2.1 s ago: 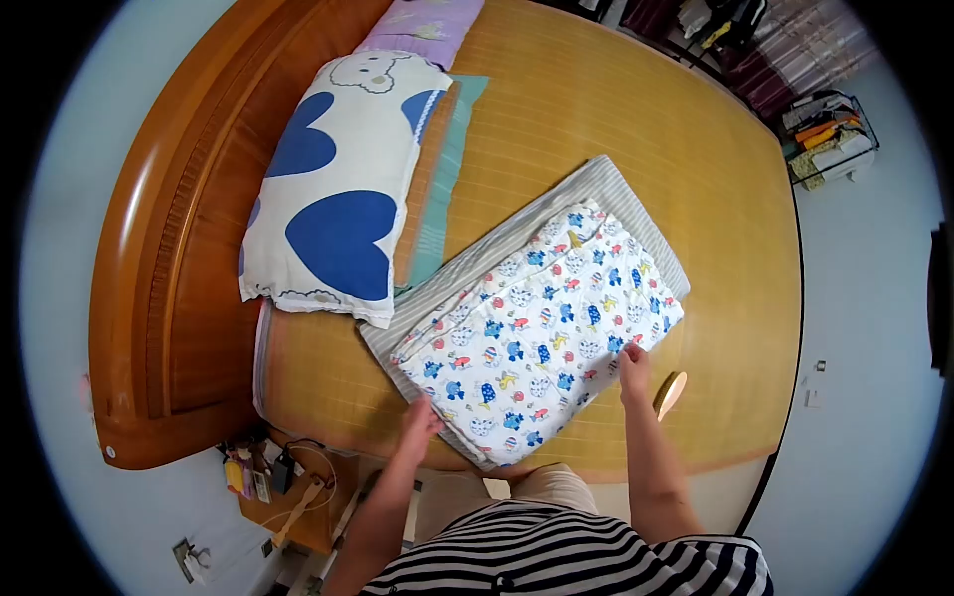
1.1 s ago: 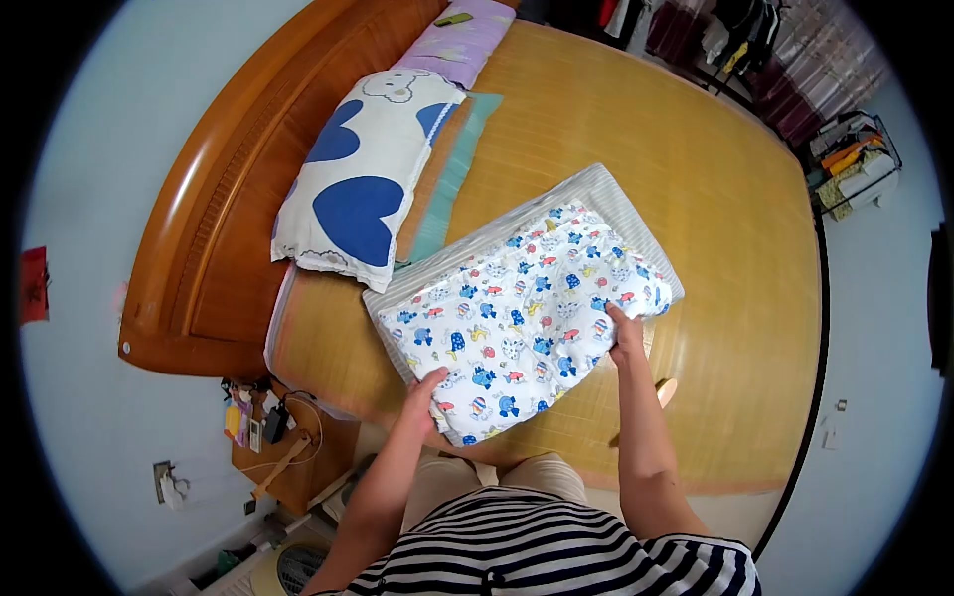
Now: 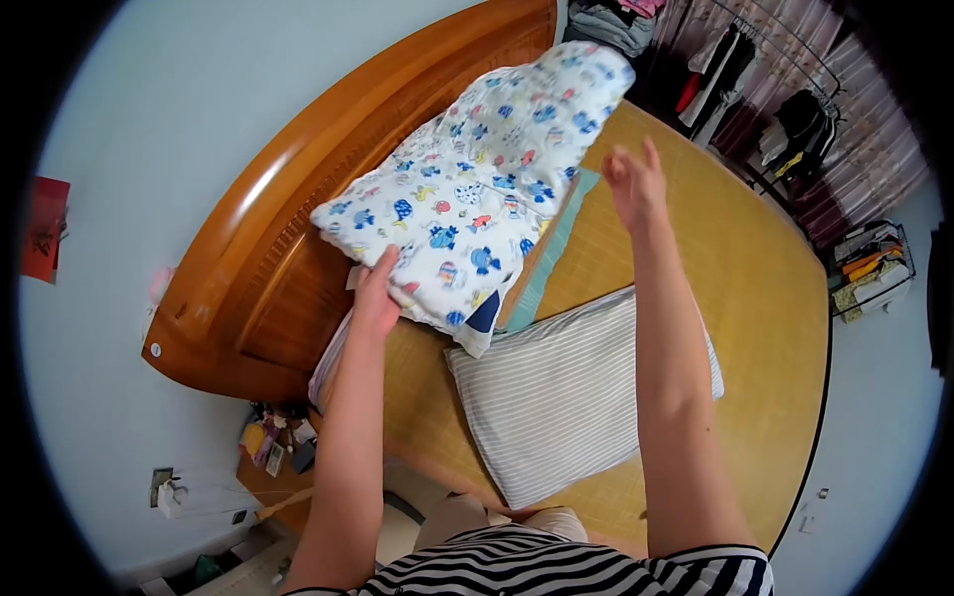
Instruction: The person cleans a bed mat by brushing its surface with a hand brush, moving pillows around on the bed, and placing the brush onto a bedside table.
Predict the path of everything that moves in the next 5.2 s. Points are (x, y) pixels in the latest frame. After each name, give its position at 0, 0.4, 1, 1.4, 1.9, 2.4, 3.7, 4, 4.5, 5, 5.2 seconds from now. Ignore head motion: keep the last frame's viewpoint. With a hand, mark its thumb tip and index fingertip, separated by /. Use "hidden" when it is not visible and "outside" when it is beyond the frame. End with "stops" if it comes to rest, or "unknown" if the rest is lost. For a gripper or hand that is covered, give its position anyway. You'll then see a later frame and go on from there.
grey and white striped pillow: (566, 392) (566, 392) (566, 392) (584, 386) (555, 406) (558, 401) (571, 392) (571, 392) (568, 400) (573, 400) (577, 413)
left hand: (395, 251)/(395, 240) (422, 298)/(422, 294) (494, 427)/(481, 428) (545, 441)/(537, 435) (489, 468)/(470, 458) (498, 444)/(468, 413) (510, 444)/(474, 400) (512, 446)/(473, 399) (453, 469)/(424, 460) (481, 480)/(465, 471) (475, 496)/(465, 488)
right hand: (618, 152)/(642, 141) (600, 324)/(603, 312) (629, 450)/(629, 446) (636, 455)/(629, 460) (634, 461)/(636, 459) (578, 439)/(577, 431) (664, 381)/(672, 368) (679, 419)/(690, 404) (653, 443)/(648, 444) (664, 413)/(653, 413) (676, 423)/(670, 420)

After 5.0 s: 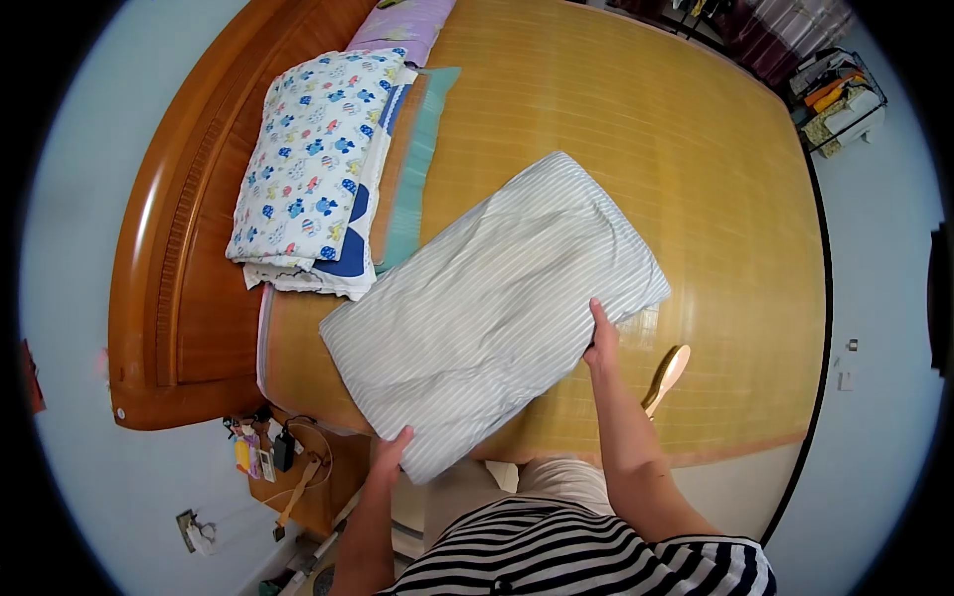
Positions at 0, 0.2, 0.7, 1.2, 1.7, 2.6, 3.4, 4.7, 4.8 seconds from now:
grey and white striped pillow: (492, 313) (495, 327) (497, 346) (395, 329) (268, 180) (291, 179) (309, 166) stops
wooden hand brush: (668, 378) (668, 378) (668, 378) (668, 378) (668, 378) (668, 378) (668, 378) (643, 382) (645, 381)
left hand: (410, 430)/(402, 423) (405, 449)/(403, 441) (387, 418)/(393, 415) (268, 446)/(249, 418) (211, 300)/(226, 294) (218, 288)/(212, 307) (293, 320)/(277, 290) (410, 485)/(408, 470) (408, 485)/(406, 469)
right hand: (593, 302)/(588, 303) (610, 313)/(608, 307) (619, 335)/(614, 324) (573, 238)/(584, 208) (350, 50)/(380, 25) (507, 385)/(514, 374) (531, 444)/(537, 434) (633, 413)/(635, 408) (636, 411)/(639, 406)

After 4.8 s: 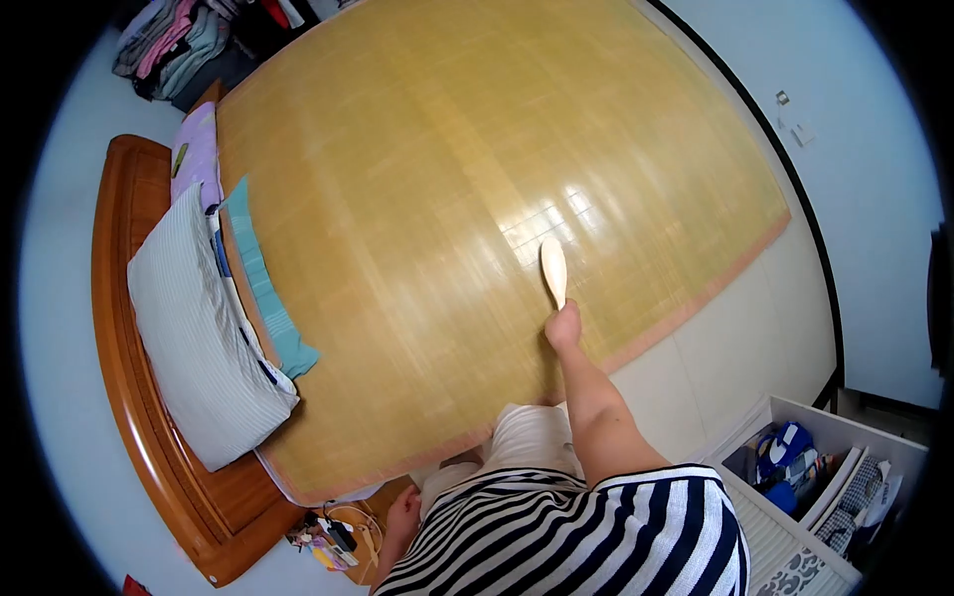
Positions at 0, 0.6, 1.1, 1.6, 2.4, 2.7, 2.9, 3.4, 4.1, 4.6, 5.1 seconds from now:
wooden hand brush: (555, 277) (558, 364) (573, 419) (660, 421) (743, 414) (792, 348) (799, 296) (792, 205) (774, 191) (777, 179) (802, 242)
left hand: (419, 498)/(414, 487) (392, 484)/(391, 474) (391, 460)/(390, 451) (473, 463)/(469, 457) (616, 371)/(603, 361) (694, 296)/(684, 286) (739, 273)/(730, 265) (736, 280)/(722, 274) (770, 262)/(758, 259) (783, 260)/(771, 257) (779, 277)/(768, 276)
right hand: (559, 311)/(561, 304) (564, 401)/(570, 389) (579, 447)/(584, 436) (658, 448)/(662, 437) (728, 431)/(726, 431) (782, 364)/(776, 368) (791, 318)/(787, 323) (791, 231)/(789, 230) (777, 212)/(773, 215) (777, 196)/(774, 196) (800, 254)/(799, 259)

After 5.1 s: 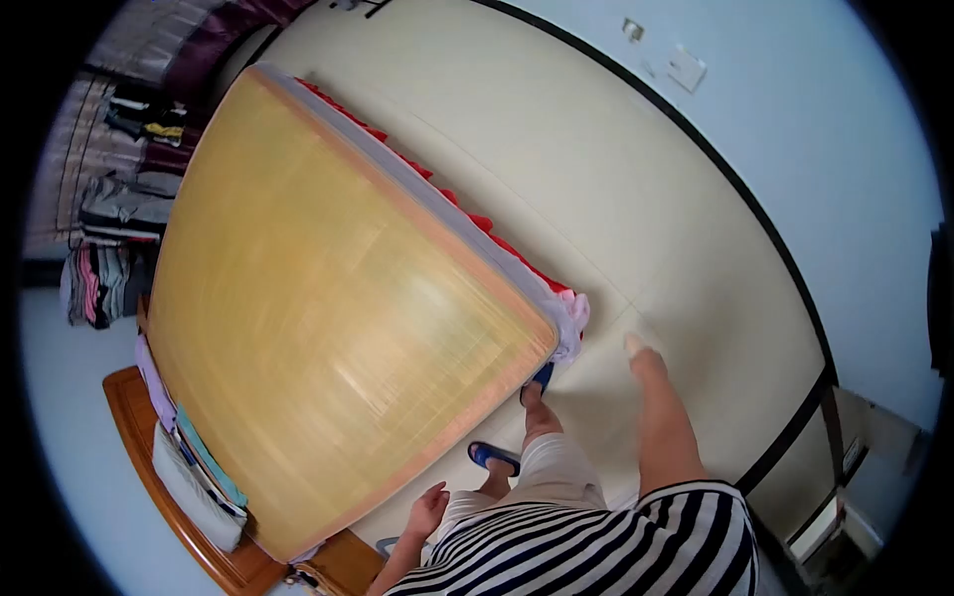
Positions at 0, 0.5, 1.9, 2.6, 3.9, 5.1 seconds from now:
wooden hand brush: (634, 346) (555, 336) (303, 528) (299, 550) (316, 584) (320, 576)
left hand: (446, 496)/(443, 486) (434, 518)/(430, 504) outside/(403, 593) outside outside outside
right hand: (635, 361)/(643, 361) (565, 373)/(570, 370) (307, 527)/(305, 520) (303, 550)/(299, 544) (309, 579)/(308, 576) (311, 570)/(310, 567)

